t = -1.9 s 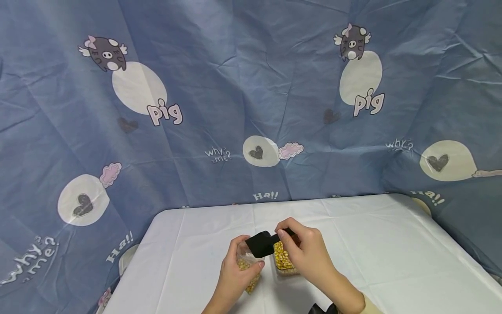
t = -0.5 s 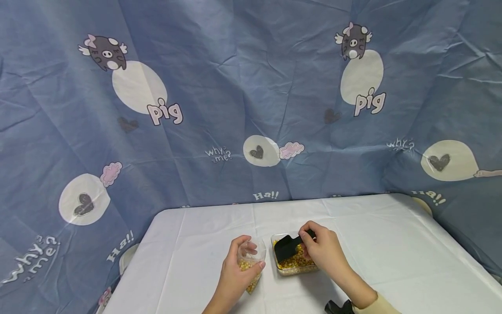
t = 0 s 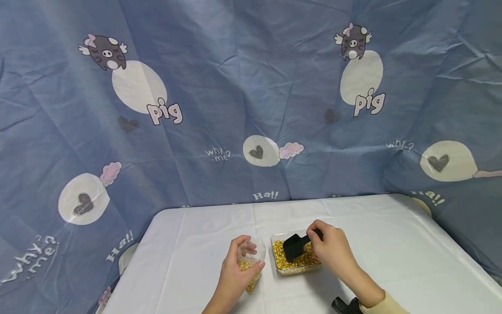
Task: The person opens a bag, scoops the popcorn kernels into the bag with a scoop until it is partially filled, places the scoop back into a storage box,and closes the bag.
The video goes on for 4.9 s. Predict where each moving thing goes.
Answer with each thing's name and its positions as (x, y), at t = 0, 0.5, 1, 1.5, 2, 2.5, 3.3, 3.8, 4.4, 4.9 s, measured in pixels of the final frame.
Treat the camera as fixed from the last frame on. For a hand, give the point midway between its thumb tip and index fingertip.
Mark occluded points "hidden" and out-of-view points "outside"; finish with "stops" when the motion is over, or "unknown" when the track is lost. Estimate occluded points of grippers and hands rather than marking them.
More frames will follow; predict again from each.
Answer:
black plastic scoop: (298, 244) (309, 242) (312, 237) (312, 240) (310, 244) (307, 245) (297, 246) (292, 247) (292, 245) (294, 243)
right hand: (302, 234) (312, 230) (315, 232) (314, 231) (315, 236) (312, 237) (299, 239) (299, 240) (302, 240) (303, 236)

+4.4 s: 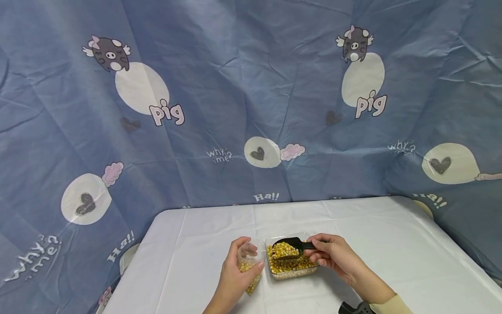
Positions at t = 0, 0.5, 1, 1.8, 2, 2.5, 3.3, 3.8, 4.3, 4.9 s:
black plastic scoop: (293, 247) (295, 244) (295, 242) (293, 240) (292, 239) (284, 238) (271, 241) (267, 242) stops
right hand: (303, 241) (304, 238) (306, 235) (304, 232) (302, 231) (295, 230) (280, 232) (277, 232) stops

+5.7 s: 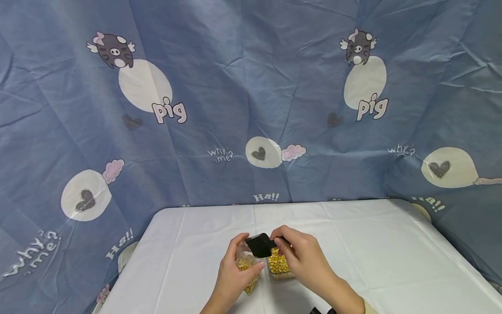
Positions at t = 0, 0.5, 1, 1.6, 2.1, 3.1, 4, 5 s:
black plastic scoop: (263, 244) (269, 243) (288, 230) (295, 240) (294, 252) (297, 252) (318, 243) (318, 243)
left hand: (251, 246) (251, 246) (250, 246) (250, 246) (250, 246) (251, 246) (244, 240) (239, 240)
right hand: (267, 241) (275, 238) (295, 223) (302, 227) (301, 240) (291, 235) (262, 252) (255, 262)

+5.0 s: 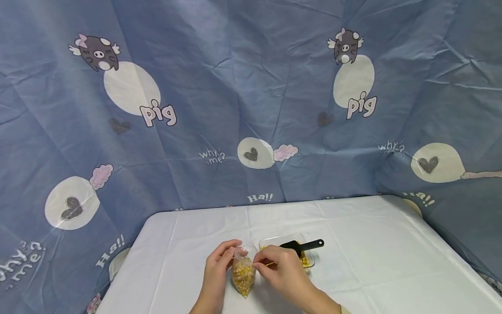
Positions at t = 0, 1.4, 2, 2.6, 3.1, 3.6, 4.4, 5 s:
clear zip bag with popcorn kernels: (243, 272) (251, 264) (250, 265) (250, 266) (248, 269) stops
left hand: (232, 243) (231, 245) (231, 248) (235, 250) (237, 252) (236, 253) (228, 251) (228, 251)
right hand: (248, 264) (260, 241) (259, 242) (255, 248) (241, 253) (238, 254) (248, 253) (258, 252)

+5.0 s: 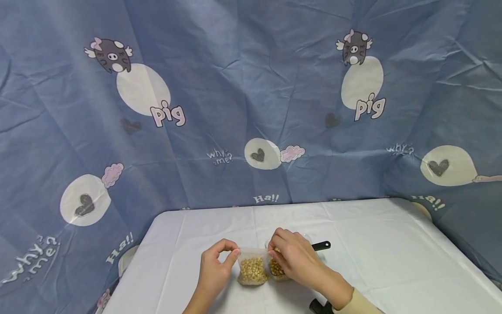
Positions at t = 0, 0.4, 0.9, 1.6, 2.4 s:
clear zip bag with popcorn kernels: (253, 267) (252, 266) (243, 264) stops
left hand: (234, 250) (232, 250) (221, 250) (220, 249) (222, 236)
right hand: (264, 252) (264, 249) (254, 248) (255, 244) (275, 233)

